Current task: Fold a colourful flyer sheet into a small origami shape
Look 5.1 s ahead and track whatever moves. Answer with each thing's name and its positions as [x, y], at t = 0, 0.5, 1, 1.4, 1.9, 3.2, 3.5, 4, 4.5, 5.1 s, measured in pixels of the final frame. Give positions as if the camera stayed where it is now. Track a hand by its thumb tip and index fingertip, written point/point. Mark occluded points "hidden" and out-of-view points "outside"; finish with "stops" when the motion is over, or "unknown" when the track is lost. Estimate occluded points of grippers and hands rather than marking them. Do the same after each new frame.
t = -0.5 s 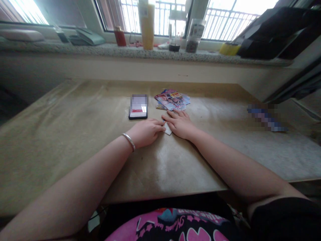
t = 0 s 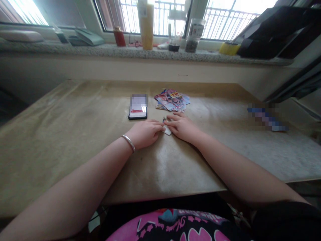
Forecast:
left hand: [157, 133]/[165, 131] [157, 133]/[165, 131] [153, 132]/[163, 132] [157, 133]/[163, 134] [158, 132]/[162, 131] [156, 129]/[156, 130] [157, 129]/[156, 130] [156, 129]/[158, 129] [160, 130]/[160, 132] [155, 130]/[155, 131]
right hand: [168, 126]/[164, 123] [175, 131]/[170, 132] [178, 130]/[173, 132] [174, 130]/[171, 129] [172, 136]/[168, 130] [173, 129]/[169, 128] [173, 130]/[170, 127] [173, 130]/[172, 131] [171, 131]/[170, 132] [175, 131]/[176, 132]

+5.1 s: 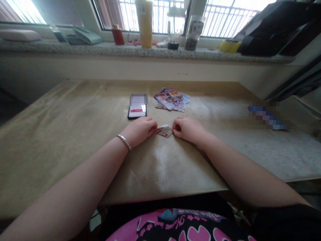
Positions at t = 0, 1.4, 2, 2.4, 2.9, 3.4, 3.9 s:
left hand: [154, 129]/[154, 131] [159, 128]/[160, 127] [159, 129]/[162, 130] [158, 129]/[160, 129] [160, 129]/[160, 129] [157, 130]/[159, 131] [152, 131]/[159, 134]
right hand: [175, 130]/[175, 132] [173, 126]/[174, 129] [171, 122]/[172, 125] [170, 129]/[170, 128] [169, 129]/[169, 129] [170, 130]/[169, 131] [172, 131]/[169, 134]

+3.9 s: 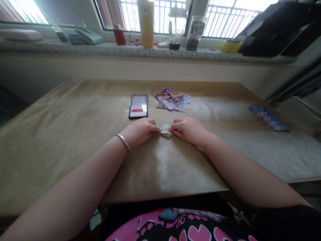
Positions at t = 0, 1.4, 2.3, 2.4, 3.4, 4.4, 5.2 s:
left hand: [153, 131]/[160, 134] [149, 130]/[154, 133] [165, 137]/[166, 126] [164, 136]/[167, 126] [163, 133]/[162, 135] [160, 137]/[163, 137] [161, 135]/[161, 137]
right hand: [173, 131]/[170, 134] [177, 126]/[172, 127] [169, 131]/[166, 126] [169, 131]/[166, 126] [166, 130]/[165, 122] [166, 139]/[166, 121] [172, 133]/[168, 122]

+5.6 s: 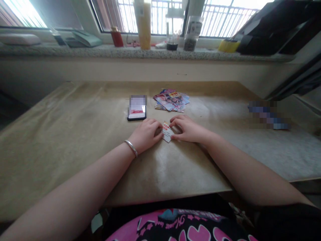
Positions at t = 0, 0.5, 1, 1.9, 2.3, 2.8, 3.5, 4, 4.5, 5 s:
folded flyer origami piece: [167, 133] [165, 131] [164, 129] [165, 127] [164, 126] [165, 127] [165, 128] [165, 127] [164, 126] [164, 124]
left hand: [163, 134]/[162, 130] [162, 136]/[159, 129] [159, 132]/[160, 127] [159, 131]/[162, 128] [158, 128]/[161, 127] [159, 128]/[165, 129] [157, 129]/[165, 130] [160, 129]/[164, 130] [159, 128]/[161, 129] [157, 126]/[162, 127]
right hand: [171, 137]/[169, 128] [170, 137]/[168, 127] [168, 134]/[167, 124] [169, 130]/[170, 130] [169, 128]/[166, 128] [169, 129]/[166, 131] [171, 128]/[165, 129] [169, 129]/[165, 129] stops

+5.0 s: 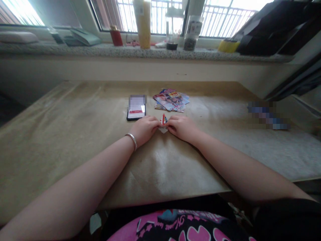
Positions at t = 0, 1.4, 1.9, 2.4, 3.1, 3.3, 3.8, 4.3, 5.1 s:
folded flyer origami piece: [164, 124] [164, 128] [164, 129] [164, 130] [164, 127] [164, 129] [163, 130] stops
left hand: [157, 126]/[161, 127] [152, 132]/[159, 132] [152, 131]/[157, 131] [153, 132]/[158, 134] [156, 132]/[158, 134] [156, 129]/[159, 130] [158, 132]/[158, 127] [160, 133]/[161, 130] [160, 131]/[163, 122]
right hand: [167, 127]/[165, 128] [173, 128]/[167, 130] [175, 129]/[170, 132] [167, 131]/[165, 130] [167, 130]/[168, 128] [167, 135]/[165, 128] [167, 131]/[166, 128] [168, 135]/[163, 128] [168, 135]/[168, 131]

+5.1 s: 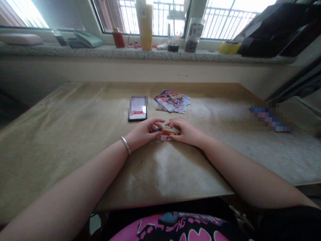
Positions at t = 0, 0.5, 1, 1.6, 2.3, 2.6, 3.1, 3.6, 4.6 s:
left hand: [162, 133]/[165, 124] [160, 129]/[162, 130] [158, 133]/[164, 136] [157, 131]/[163, 136] [157, 132]/[161, 133] [159, 131]/[160, 131] [159, 130]/[159, 129] [158, 130]/[160, 124] [160, 131]/[162, 131]
right hand: [169, 137]/[169, 133] [170, 132]/[170, 132] [174, 133]/[170, 134] [171, 133]/[169, 135] [171, 130]/[171, 127] [170, 131]/[169, 125] [170, 131]/[168, 123] [170, 131]/[172, 130] [170, 132]/[168, 132]

